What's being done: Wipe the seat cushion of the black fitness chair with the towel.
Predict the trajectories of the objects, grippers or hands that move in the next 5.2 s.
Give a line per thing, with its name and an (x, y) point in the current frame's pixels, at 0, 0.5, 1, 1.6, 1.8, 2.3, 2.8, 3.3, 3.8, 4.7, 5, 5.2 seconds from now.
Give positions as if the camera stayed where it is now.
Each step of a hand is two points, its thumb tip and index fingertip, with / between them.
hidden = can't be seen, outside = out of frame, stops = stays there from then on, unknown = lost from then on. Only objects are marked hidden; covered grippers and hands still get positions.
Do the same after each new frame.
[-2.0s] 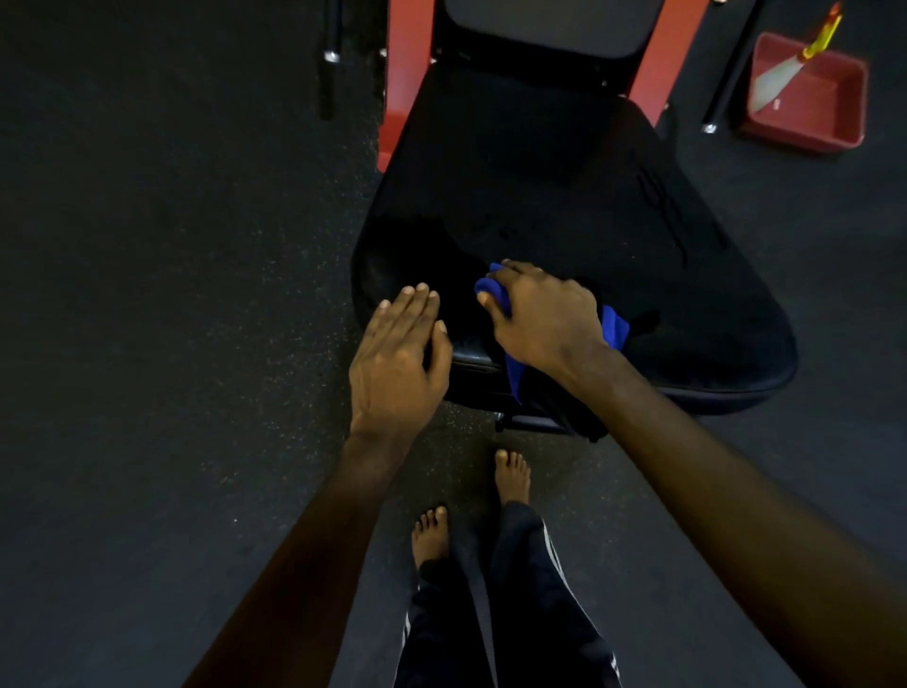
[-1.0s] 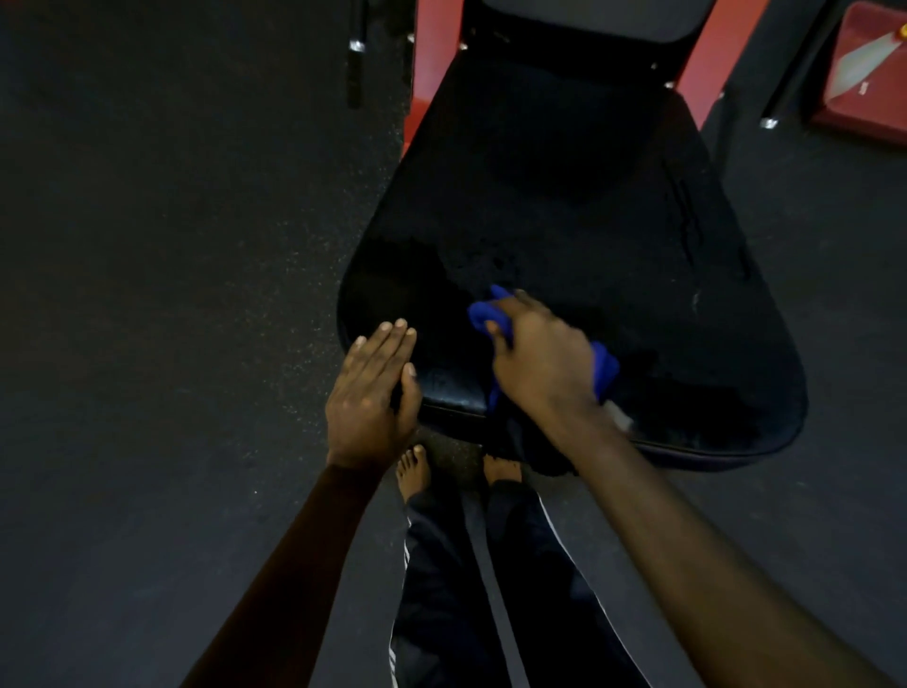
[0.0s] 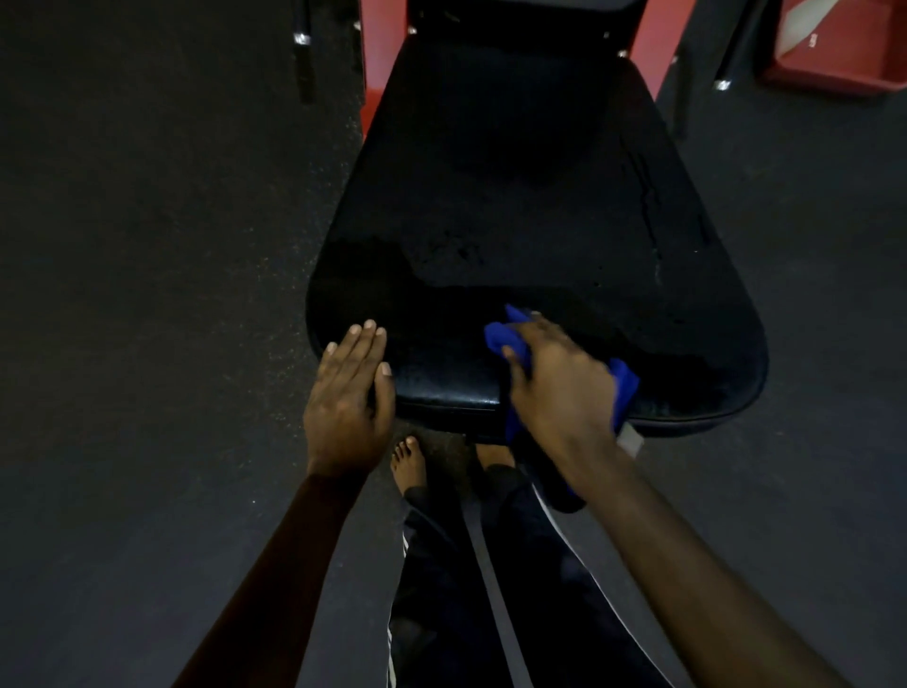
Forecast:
blue and black towel: (560, 394) (661, 395) (534, 387) (563, 371) (663, 384) (563, 383) (651, 395) (718, 406) (733, 385) (737, 366) (705, 419) (684, 348)
left hand: (376, 365)/(371, 332) (375, 366)/(368, 332) (377, 364)/(370, 332) (400, 352)/(391, 324) (406, 349)/(400, 322) (403, 346)/(401, 322) (405, 346)/(402, 323) (499, 394)/(485, 362) (512, 404)/(486, 360) stops
right hand: (498, 347)/(499, 308) (647, 341)/(654, 309) (525, 339)/(515, 295) (538, 323)/(528, 288) (645, 325)/(640, 301) (521, 344)/(507, 309) (604, 348)/(597, 307) (707, 357)/(707, 326) (733, 349)/(729, 317) (747, 327)/(750, 310) (691, 351)/(684, 325) (666, 305)/(664, 285)

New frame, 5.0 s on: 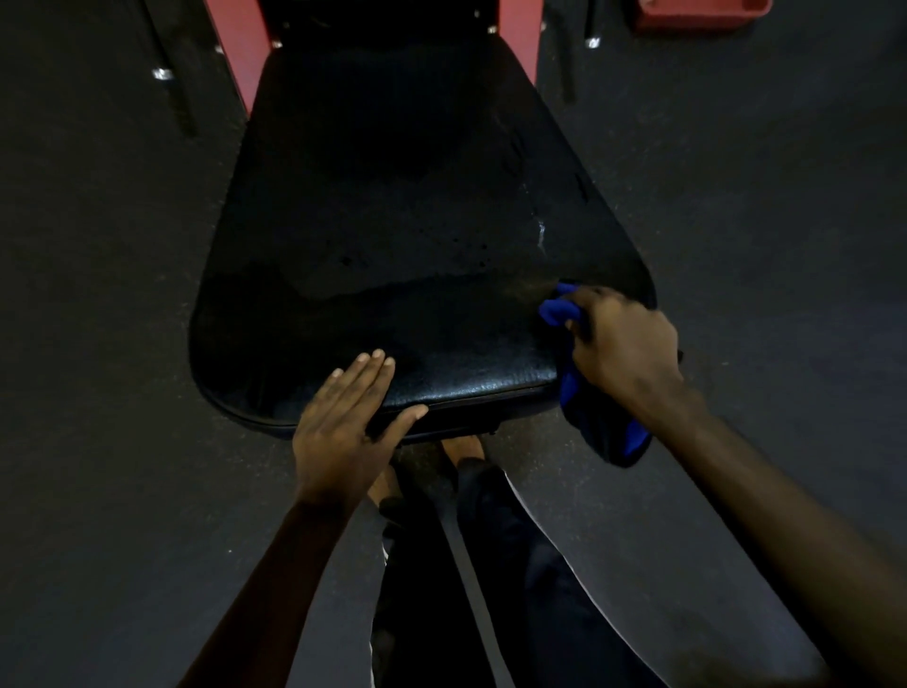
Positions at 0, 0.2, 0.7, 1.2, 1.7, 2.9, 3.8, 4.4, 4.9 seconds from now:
blue and black towel: (601, 372) (575, 307) (520, 317) (468, 340) (422, 401) (339, 345) (285, 314) (294, 305) (299, 290)
left hand: (410, 400)/(380, 363) (411, 400)/(381, 363) (403, 403)/(376, 362) (295, 404)/(276, 367) (273, 404)/(243, 360) (249, 396)/(224, 355) (222, 378)/(209, 332) stops
right hand: (574, 310)/(566, 285) (547, 270)/(545, 250) (476, 272)/(481, 253) (401, 300)/(411, 280) (374, 358)/(373, 324) (292, 331)/(317, 275) (236, 283)/(232, 257) (248, 279)/(237, 255) (251, 268)/(241, 244)

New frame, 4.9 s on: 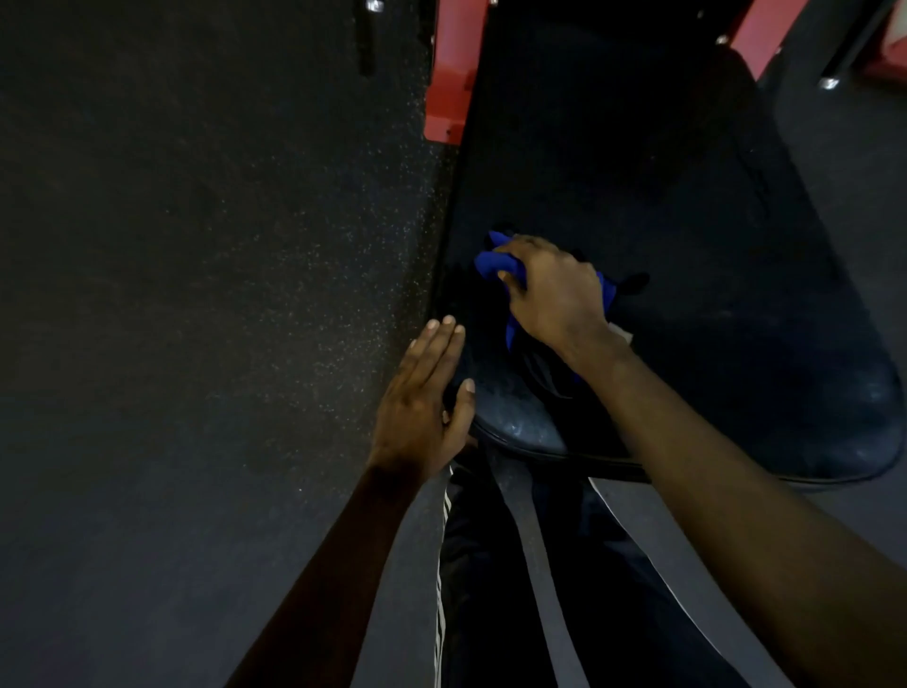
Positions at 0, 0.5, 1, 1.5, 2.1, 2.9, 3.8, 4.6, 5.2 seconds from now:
blue and black towel: (544, 305) (499, 282) (481, 260) (487, 246) (507, 250) (554, 319) (601, 304) (629, 288) (613, 289)
left hand: (463, 379)/(453, 328) (463, 378)/(452, 329) (462, 376)/(453, 329) (462, 367)/(453, 324) (459, 341)/(453, 300) (462, 339)/(453, 299) (495, 310)/(465, 277) (495, 310)/(464, 278) (502, 310)/(464, 275)
right hand: (504, 270)/(495, 240) (458, 271)/(442, 245) (440, 239)/(426, 221) (451, 222)/(437, 200) (481, 230)/(468, 208) (515, 279)/(504, 253) (551, 284)/(569, 236) (595, 259)/(589, 228) (583, 264)/(571, 232)

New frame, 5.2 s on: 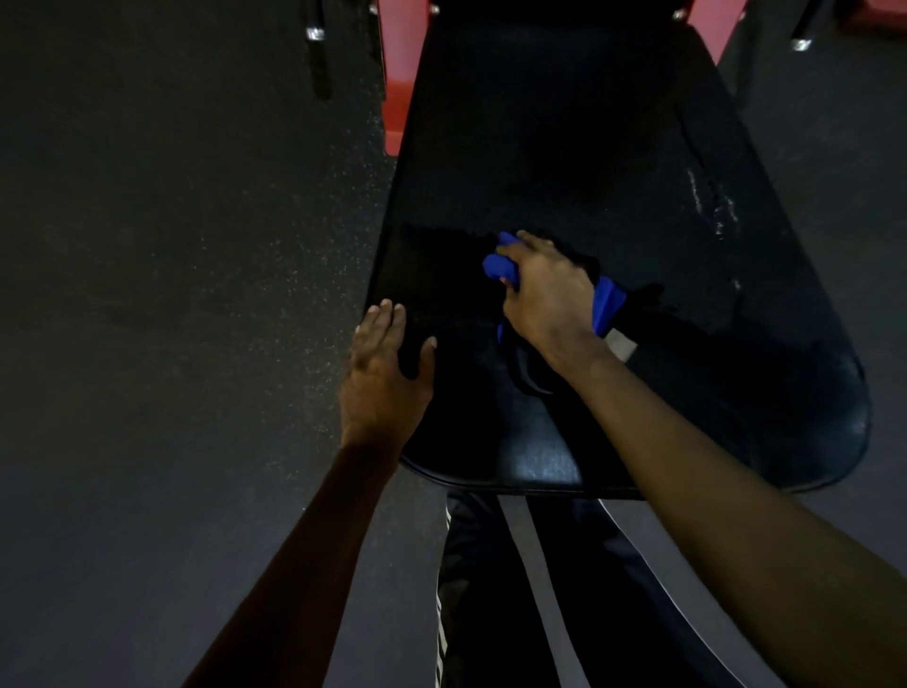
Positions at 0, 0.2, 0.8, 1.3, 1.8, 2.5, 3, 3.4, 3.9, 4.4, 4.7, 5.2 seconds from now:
blue and black towel: (548, 305) (581, 318) (561, 311) (509, 308) (496, 308) (459, 287) (439, 288) (441, 304) (472, 298) (521, 309) (604, 326) (623, 335)
left hand: (428, 341)/(393, 308) (429, 342)/(394, 308) (428, 340)/(394, 309) (428, 342)/(394, 309) (422, 340)/(388, 307) (409, 340)/(372, 303) (407, 341)/(373, 302) (409, 342)/(374, 305) (413, 337)/(376, 302) stops
right hand: (515, 283)/(501, 251) (554, 289)/(538, 258) (527, 292)/(531, 248) (471, 293)/(457, 259) (456, 290)/(439, 261) (413, 272)/(395, 247) (405, 287)/(382, 263) (407, 298)/(388, 273) (438, 292)/(425, 261) (481, 289)/(472, 258) (566, 288)/(561, 262) (588, 301)/(581, 271)

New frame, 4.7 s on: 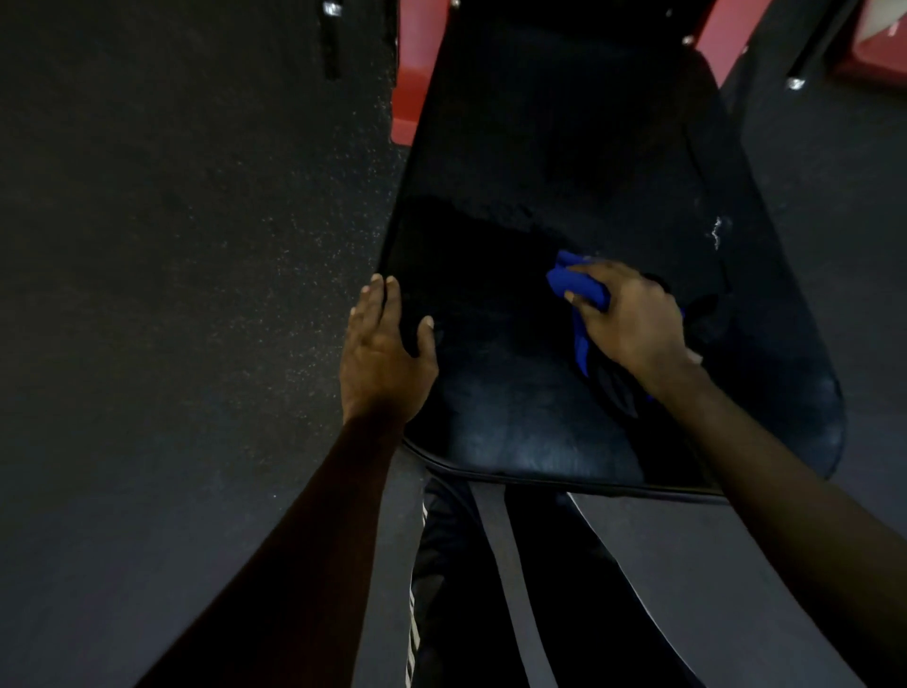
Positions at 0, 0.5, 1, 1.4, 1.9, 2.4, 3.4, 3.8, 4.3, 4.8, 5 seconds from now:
blue and black towel: (608, 326) (627, 336) (627, 345) (618, 314) (600, 278) (580, 269) (533, 288) (520, 256) (490, 211) (476, 197) (466, 191)
left hand: (426, 322)/(386, 281) (421, 318)/(385, 279) (414, 263)/(386, 251) (415, 262)/(387, 248) (431, 269)/(419, 227) (436, 269)/(429, 233) (435, 272)/(428, 234) (435, 271)/(427, 235) (435, 270)/(414, 231) stops
right hand: (575, 286)/(571, 260) (595, 300)/(590, 270) (587, 313)/(580, 283) (584, 295)/(577, 265) (565, 256)/(558, 228) (540, 245)/(541, 219) (493, 265)/(487, 237) (479, 253)/(476, 223) (455, 200)/(447, 177) (432, 187)/(425, 161) (421, 202)/(423, 175)

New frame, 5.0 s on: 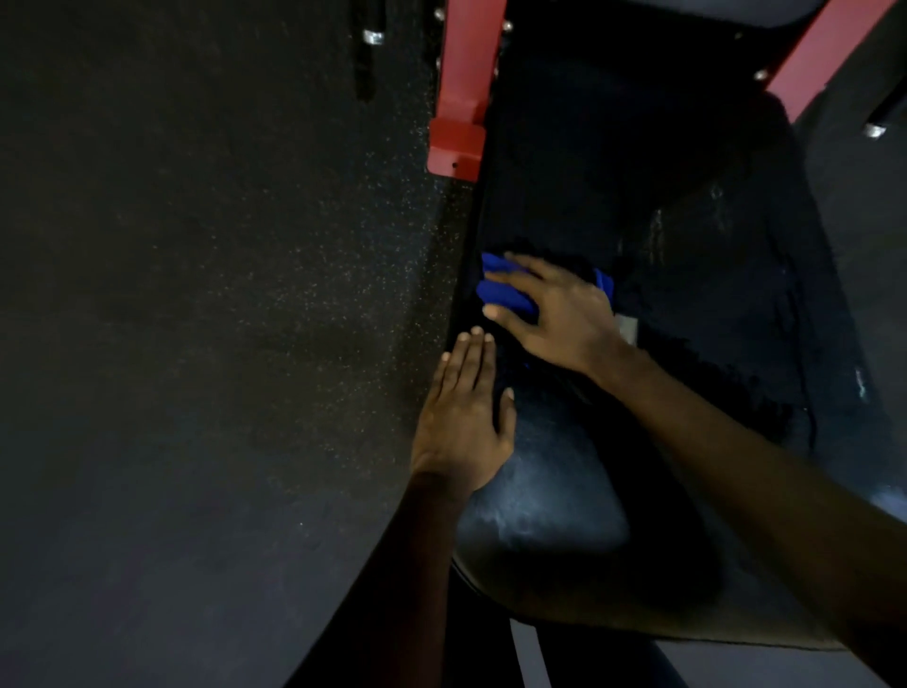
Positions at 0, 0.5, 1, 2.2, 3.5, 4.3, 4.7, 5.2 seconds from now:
blue and black towel: (540, 301) (507, 285) (503, 283) (471, 385) (470, 493) (475, 434) (485, 324) (492, 325)
left hand: (505, 388)/(482, 338) (503, 389)/(479, 339) (496, 392)/(473, 344) (447, 480)/(424, 430) (415, 528)/(424, 468) (422, 507)/(420, 453) (451, 454)/(428, 399) (457, 447)/(443, 390)
right hand: (492, 312)/(491, 274) (458, 279)/(453, 260) (459, 278)/(453, 260) (409, 383)/(428, 364) (439, 489)/(424, 468) (422, 415)/(425, 392) (420, 322)/(439, 303) (433, 316)/(450, 294)

